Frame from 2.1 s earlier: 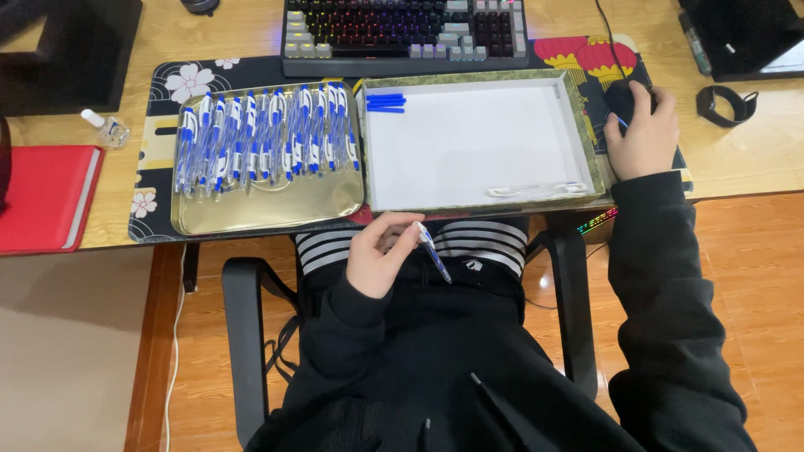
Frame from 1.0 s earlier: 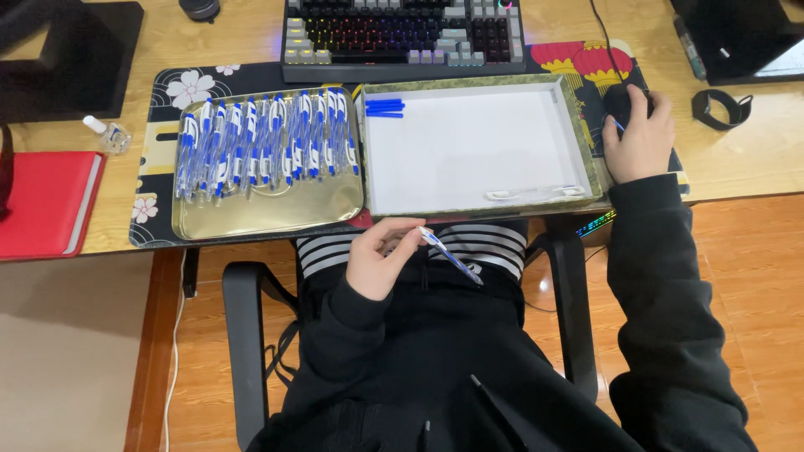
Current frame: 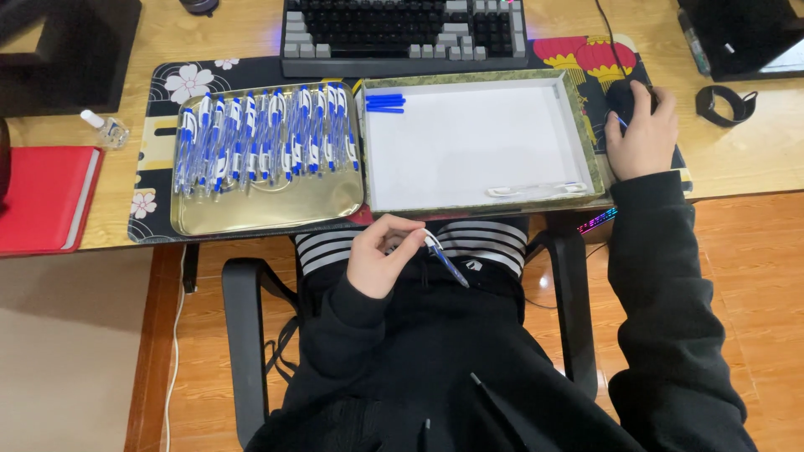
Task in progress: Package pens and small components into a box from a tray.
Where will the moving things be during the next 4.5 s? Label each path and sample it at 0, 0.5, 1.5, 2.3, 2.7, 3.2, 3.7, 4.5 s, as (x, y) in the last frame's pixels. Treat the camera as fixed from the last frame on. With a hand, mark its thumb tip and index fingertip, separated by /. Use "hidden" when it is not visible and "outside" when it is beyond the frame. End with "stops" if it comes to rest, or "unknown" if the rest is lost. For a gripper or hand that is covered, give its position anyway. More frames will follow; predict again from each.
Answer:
clear pen with white clip: (446, 259) (445, 252) (441, 253) (442, 260) (440, 256) (442, 261) (424, 261) (412, 253)
left hand: (424, 235)/(424, 227) (420, 232)/(424, 220) (420, 232)/(424, 220) (420, 232)/(420, 225) (417, 229)/(421, 219) (404, 225)/(412, 212) (382, 217)/(392, 209) (373, 212)/(381, 203)

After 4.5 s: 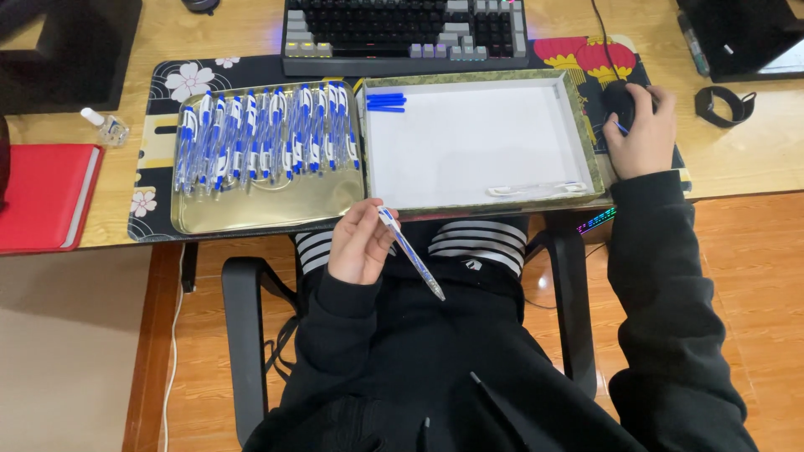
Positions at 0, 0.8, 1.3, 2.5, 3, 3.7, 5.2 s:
clear pen with white clip: (412, 254) (413, 254) (415, 253) (415, 255) (420, 254) (465, 226) (554, 17)
blue ink refill: (622, 128) (622, 128) (622, 129) (622, 130) (622, 130) hidden (529, 105)
left hand: (374, 213)/(382, 204) (375, 212)/(381, 206) (374, 213)/(379, 207) (375, 214)/(380, 208) (374, 217)/(379, 212) (405, 201)/(412, 204) (448, 190)/(451, 180)
right hand: (616, 117)/(629, 87) (616, 118)/(628, 87) (619, 118)/(631, 87) (615, 120)/(628, 88) (611, 113)/(637, 81) (503, 211)/(500, 167) outside/(560, 3)

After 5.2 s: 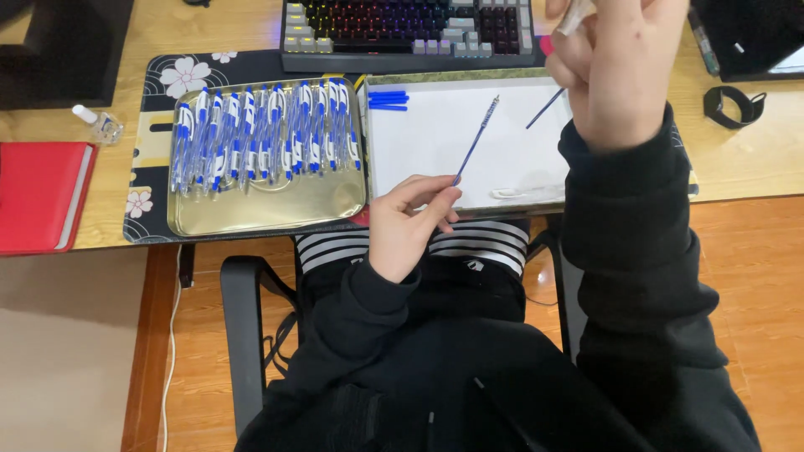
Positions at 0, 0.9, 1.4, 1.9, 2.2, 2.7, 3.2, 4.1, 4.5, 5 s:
clear pen with white clip: (575, 15) (537, 67) (544, 47) (532, 83) (537, 81) (537, 113) (585, 117) (536, 181) stops
blue ink refill: (476, 141) (418, 184) (437, 191) (436, 199) (437, 202) (439, 209) stops
small metal spring: (490, 110) (519, 98) (528, 94) hidden hidden hidden (565, 104) stops
left hand: (456, 192)/(459, 182) (392, 185)/(392, 187) (436, 215)/(425, 200) (431, 216)/(418, 209) (427, 219)/(415, 217) (436, 229)/(426, 200) (438, 226)/(431, 196) (436, 226)/(431, 209) (434, 223)/(430, 206) (435, 225)/(431, 200)
right hand: outside (544, 76)/(560, 85) (554, 70)/(556, 98) (562, 93)/(547, 88) (572, 92)/(552, 99) (548, 128)/(544, 136) (578, 120)/(574, 114) (576, 110)/(580, 114) (569, 96)/(599, 68) (519, 177)/(513, 175)

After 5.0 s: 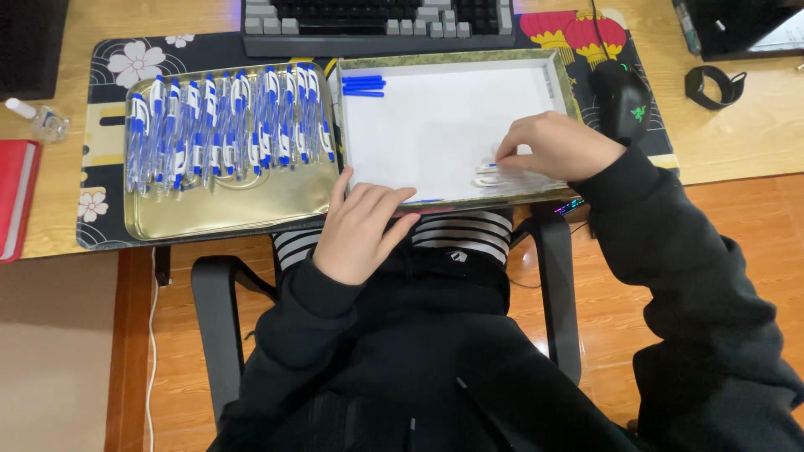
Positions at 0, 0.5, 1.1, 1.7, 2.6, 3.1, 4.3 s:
black computer mouse: (621, 103) (621, 103) (621, 103) (615, 86) (611, 92) (610, 94) (623, 103)
blue ink refill: hidden hidden hidden (304, 193) (272, 163) (296, 158) (268, 221)
left hand: (416, 217)/(411, 191) (401, 209)/(396, 181) (481, 241)/(479, 240) (318, 213)/(321, 188) (261, 169)/(269, 171) (300, 163)/(275, 160) (262, 204)/(262, 210)
right hand: (502, 164)/(496, 161) (506, 159)/(505, 152) (484, 220)/(463, 236) (604, 82)/(629, 51) (602, 97)/(616, 68) (602, 96)/(614, 67) (677, 83)/(684, 58)

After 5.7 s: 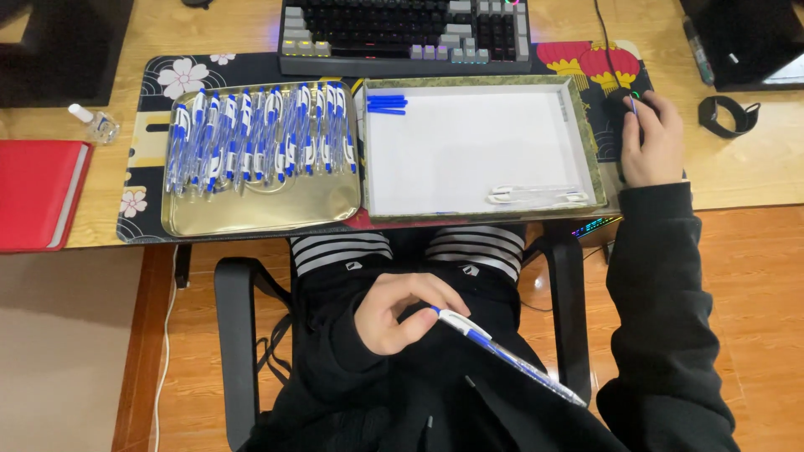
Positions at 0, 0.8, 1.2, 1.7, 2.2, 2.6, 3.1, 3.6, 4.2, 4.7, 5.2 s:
blue ink refill: (634, 110) (634, 110) (633, 111) (634, 110) (669, 117) (535, 250) (469, 286) (468, 281) (486, 243) (486, 241) (425, 116)
clear pen with white clip: (505, 355) (423, 310) (416, 284) (421, 280) (411, 275) (442, 260) (416, 249) (422, 248) (425, 261) (434, 256) (449, 259)
blue pen plunger: (435, 310) (423, 284) (413, 252) (422, 248) (419, 231) (405, 229) (374, 226) (377, 224) (405, 248) (407, 183) (408, 134)
left hand: (439, 310)/(448, 315) (422, 286)/(428, 290) (411, 257)/(441, 264) (423, 259)/(446, 237) (415, 249)/(438, 231) (423, 246)/(426, 228) (399, 238)/(399, 222) (401, 235)/(397, 220) (430, 256)/(415, 238) (443, 261)/(435, 243) (454, 263)/(459, 249)
right hand: (632, 116)/(629, 98) (632, 116)/(629, 100) (631, 117)/(629, 101) (632, 116)/(628, 101) (666, 110)/(660, 93) (518, 249)/(509, 252) (447, 280)/(432, 271) (444, 271)/(429, 260) (485, 233)/(459, 239) (437, 251)/(432, 242) (427, 133)/(423, 121)

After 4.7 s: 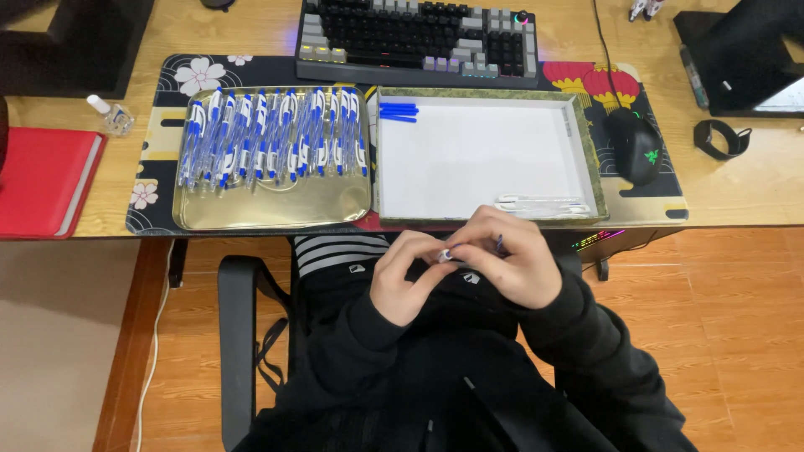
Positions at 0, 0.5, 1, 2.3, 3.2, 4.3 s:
blue ink refill: (499, 242) (437, 123) hidden (470, 191) (503, 149) (569, 91)
clear pen with white clip: (446, 256) (460, 260) (454, 256) (429, 206) (484, 164) (570, 107)
blue pen plunger: (420, 185) (421, 139) (393, 121) (401, 122) stops
blue ink refill: hidden hidden hidden (429, 206) (429, 189) (435, 186)
left hand: (454, 262)/(446, 244) (464, 264)/(469, 250) (457, 262)/(465, 248) (374, 215)/(372, 208) (404, 223)/(415, 222) (441, 226)/(423, 198)
right hand: (451, 250)/(446, 242) (439, 139)/(435, 128) (415, 127)/(416, 123) (441, 217)/(429, 196) (459, 161)/(449, 158) (563, 105)/(573, 124)

